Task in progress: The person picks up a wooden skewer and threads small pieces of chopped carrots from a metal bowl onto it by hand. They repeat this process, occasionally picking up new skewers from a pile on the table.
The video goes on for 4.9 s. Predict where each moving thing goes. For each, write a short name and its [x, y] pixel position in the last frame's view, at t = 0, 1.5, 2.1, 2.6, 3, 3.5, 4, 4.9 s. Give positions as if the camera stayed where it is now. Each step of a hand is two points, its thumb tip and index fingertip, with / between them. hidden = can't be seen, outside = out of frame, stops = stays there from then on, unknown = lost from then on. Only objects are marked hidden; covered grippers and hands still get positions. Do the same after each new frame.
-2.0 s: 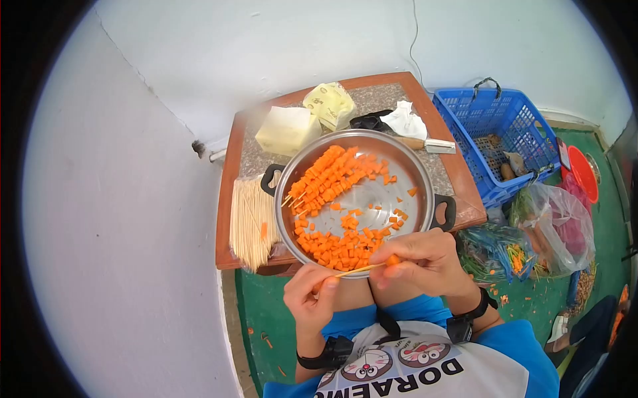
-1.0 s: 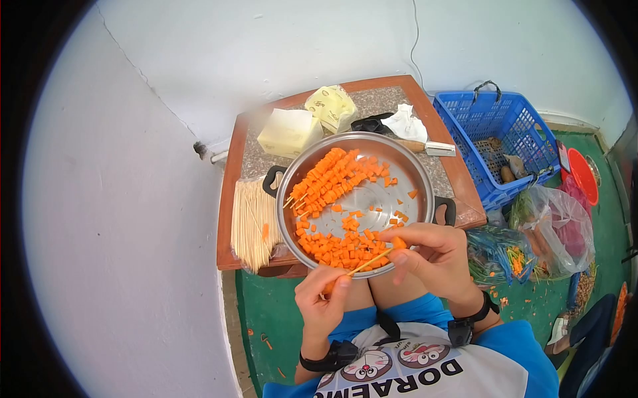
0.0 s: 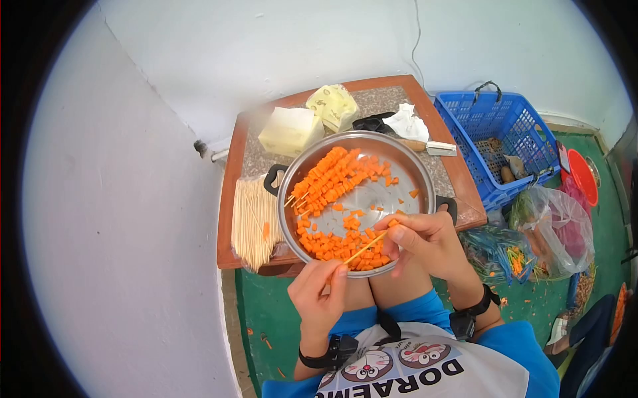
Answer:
wooden skewer with carrot pieces: [352, 259] [397, 245] [382, 243] [378, 246] [284, 249] [269, 261] [297, 263] [341, 256]
small orange carrot piece: [394, 224] [370, 261] [368, 258] [357, 266] [291, 264] [273, 274] [293, 280] hidden
left hand: [344, 265]/[339, 266] [360, 268]/[361, 256] [355, 259]/[372, 254] [349, 271]/[352, 259] [289, 279]/[295, 259] [269, 279]/[280, 269] [287, 282]/[297, 277] [332, 269]/[330, 266]
right hand: [393, 235]/[376, 227] [408, 242]/[395, 236] [378, 257]/[368, 242] [370, 264]/[364, 256] [388, 214]/[391, 208] [382, 238]/[381, 232] [381, 213]/[387, 205] [396, 202]/[376, 200]

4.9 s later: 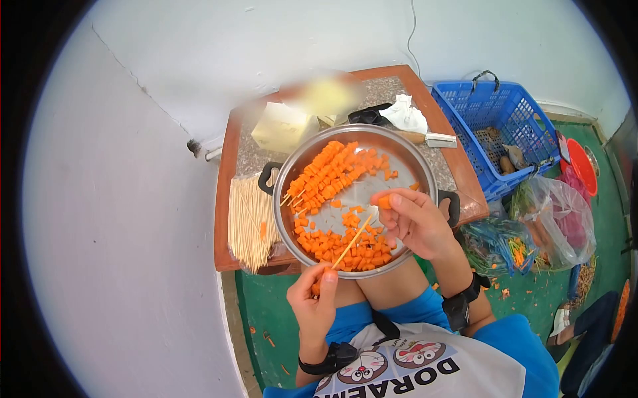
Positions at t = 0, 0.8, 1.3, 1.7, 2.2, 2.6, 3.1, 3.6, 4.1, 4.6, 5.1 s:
wooden skewer with carrot pieces: [341, 257] [346, 257] [349, 258] [356, 259] [361, 262] [362, 270] [358, 273] [360, 277] [364, 262] [362, 252] [347, 251]
small orange carrot piece: [385, 202] [384, 211] [390, 212] [398, 213] [404, 219] [405, 234] [400, 246] [401, 256] [358, 266] [349, 266] [343, 258]
left hand: [332, 272]/[329, 268] [337, 269]/[333, 264] [339, 270]/[334, 263] [347, 272]/[340, 263] [351, 275]/[348, 265] [349, 279]/[347, 270] [346, 281]/[352, 278] [347, 285]/[363, 287] [345, 264]/[369, 275] [339, 260]/[354, 263] [327, 262]/[345, 259]
right hand: [397, 200]/[376, 198] [398, 208]/[371, 202] [403, 205]/[380, 202] [409, 208]/[390, 205] [413, 215]/[394, 208] [413, 234]/[398, 223] [404, 255]/[393, 240] [404, 263]/[393, 248] [368, 266]/[357, 257] [365, 259]/[355, 245] [374, 228]/[363, 219]

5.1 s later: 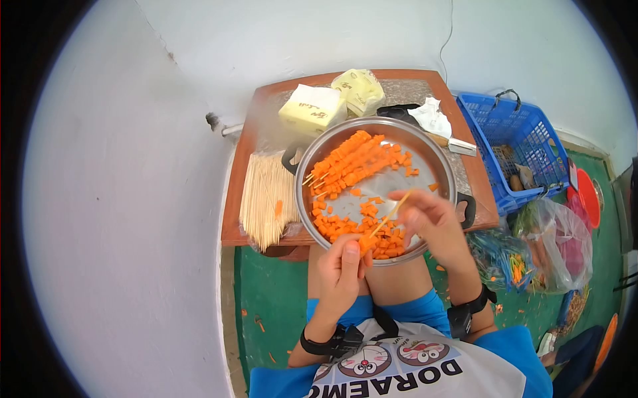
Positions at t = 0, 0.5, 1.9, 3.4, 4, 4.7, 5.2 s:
wooden skewer with carrot pieces: [373, 235] [335, 233] [350, 246] [374, 255] [378, 249] [379, 263] [382, 265]
small orange carrot piece: [368, 241] [331, 244] hidden hidden hidden hidden hidden
small orange carrot piece: hidden hidden [400, 204] [413, 216] [421, 216] [430, 238] [433, 241]
left hand: [353, 242]/[368, 243] [324, 251]/[327, 237] [349, 256]/[347, 245] [370, 265]/[370, 253] [371, 260]/[368, 249] [376, 268]/[373, 256] [382, 269]/[381, 261]
right hand: [404, 214]/[392, 205] [409, 212]/[411, 208] [404, 212]/[395, 194] [418, 219]/[405, 207] [423, 230]/[413, 203] [425, 253]/[413, 234] [428, 255]/[416, 239]

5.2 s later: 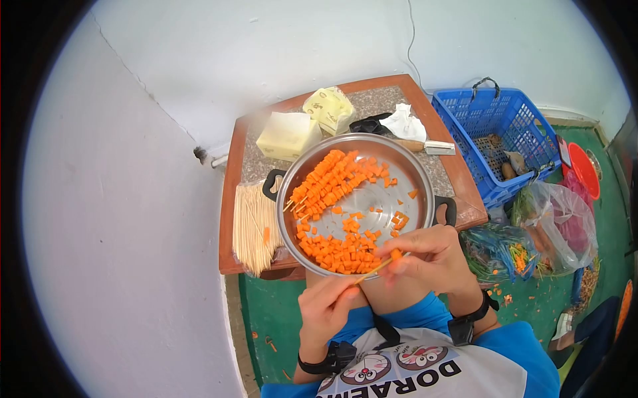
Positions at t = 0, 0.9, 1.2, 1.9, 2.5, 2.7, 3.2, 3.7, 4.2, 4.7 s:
wooden skewer with carrot pieces: [358, 281] [365, 279] [364, 265] [360, 263] [315, 260] [290, 259] [295, 265] [321, 268] [344, 261] [349, 264]
small orange carrot piece: [396, 255] [355, 292] [357, 273] [354, 270] [314, 258] [291, 261] [295, 268] [318, 271] [341, 264] [346, 267]
left hand: [357, 285]/[357, 277] [350, 277]/[373, 283] [343, 269]/[364, 265] [344, 277]/[347, 270] [317, 271]/[320, 260] [295, 274]/[298, 258] [293, 276]/[300, 266] [314, 280]/[314, 271] [341, 275]/[333, 265] [347, 275]/[339, 265]
right hand: [391, 270]/[379, 255] [383, 261]/[367, 254] [370, 260]/[359, 248] [377, 255]/[371, 249] [382, 227]/[377, 215] [387, 220]/[392, 218] [369, 233]/[371, 230] [375, 220]/[370, 212] [396, 213]/[378, 205] [394, 217]/[379, 208]

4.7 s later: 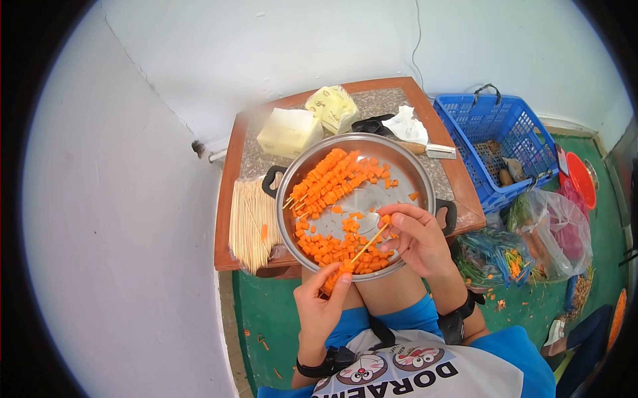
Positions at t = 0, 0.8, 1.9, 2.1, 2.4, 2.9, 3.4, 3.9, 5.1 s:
wooden skewer with carrot pieces: [350, 264] [353, 268] [358, 284] [359, 282] [347, 264] [353, 277] [357, 284] [355, 286] [354, 268]
small orange carrot piece: [347, 267] [350, 272] [355, 285] [357, 284] [343, 270] [349, 279] [355, 287] [353, 289] hidden
small orange carrot piece: [385, 220] [396, 222] [401, 257] [402, 250] [389, 231] [394, 244] [394, 254] [393, 253] [352, 272]
left hand: [347, 275]/[340, 265] [349, 281]/[341, 270] [350, 292]/[352, 282] [357, 296]/[364, 287] [346, 277]/[334, 263] [344, 287]/[344, 274] [343, 288]/[365, 296] [340, 292]/[355, 292] [341, 274]/[354, 277]
right hand: [397, 218]/[383, 208] [406, 221]/[387, 213] [407, 260]/[398, 247] [405, 267]/[392, 238] [395, 247]/[387, 208] [398, 253]/[383, 233] [397, 263]/[379, 250] [394, 256]/[373, 246] [372, 251]/[357, 239]

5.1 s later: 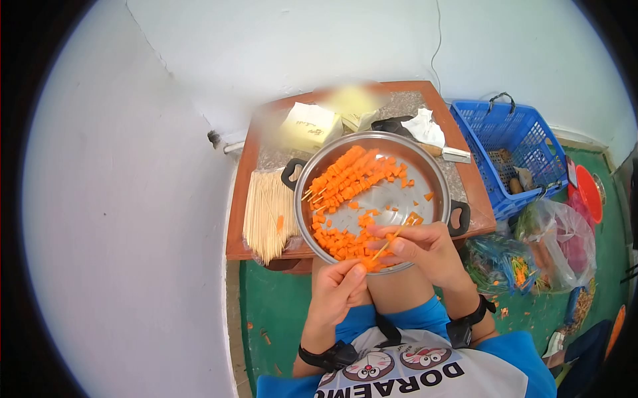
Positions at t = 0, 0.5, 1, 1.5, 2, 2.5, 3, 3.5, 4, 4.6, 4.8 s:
wooden skewer with carrot pieces: [373, 260] [343, 252] [325, 257] [342, 256] [368, 265] [370, 263] [369, 265] [375, 279] [367, 269] stops
small orange carrot piece: [370, 264] [343, 252] [324, 259] [341, 258] [367, 266] [369, 265] [367, 266] [374, 280] [366, 270] stops
small orange carrot piece: hidden hidden hidden [393, 210] [409, 216] [411, 220] [411, 221] [421, 242] [416, 232] [423, 241] [424, 241]
left hand: [360, 266]/[371, 269] [343, 262]/[353, 253] [326, 268]/[330, 254] [338, 263]/[344, 254] [361, 271]/[362, 269] [364, 270]/[363, 265] [363, 272]/[362, 265] [368, 279]/[373, 281] [367, 276]/[362, 267] [373, 278]/[363, 266] [370, 278]/[359, 261]
right hand: [393, 243]/[378, 231] [386, 243]/[377, 235] [398, 234]/[399, 228] [395, 218]/[398, 209] [421, 211]/[399, 209] [424, 215]/[401, 215] [422, 219]/[401, 215] [423, 246]/[419, 229] [420, 244]/[416, 222] [423, 249]/[414, 224] [424, 250]/[416, 227]

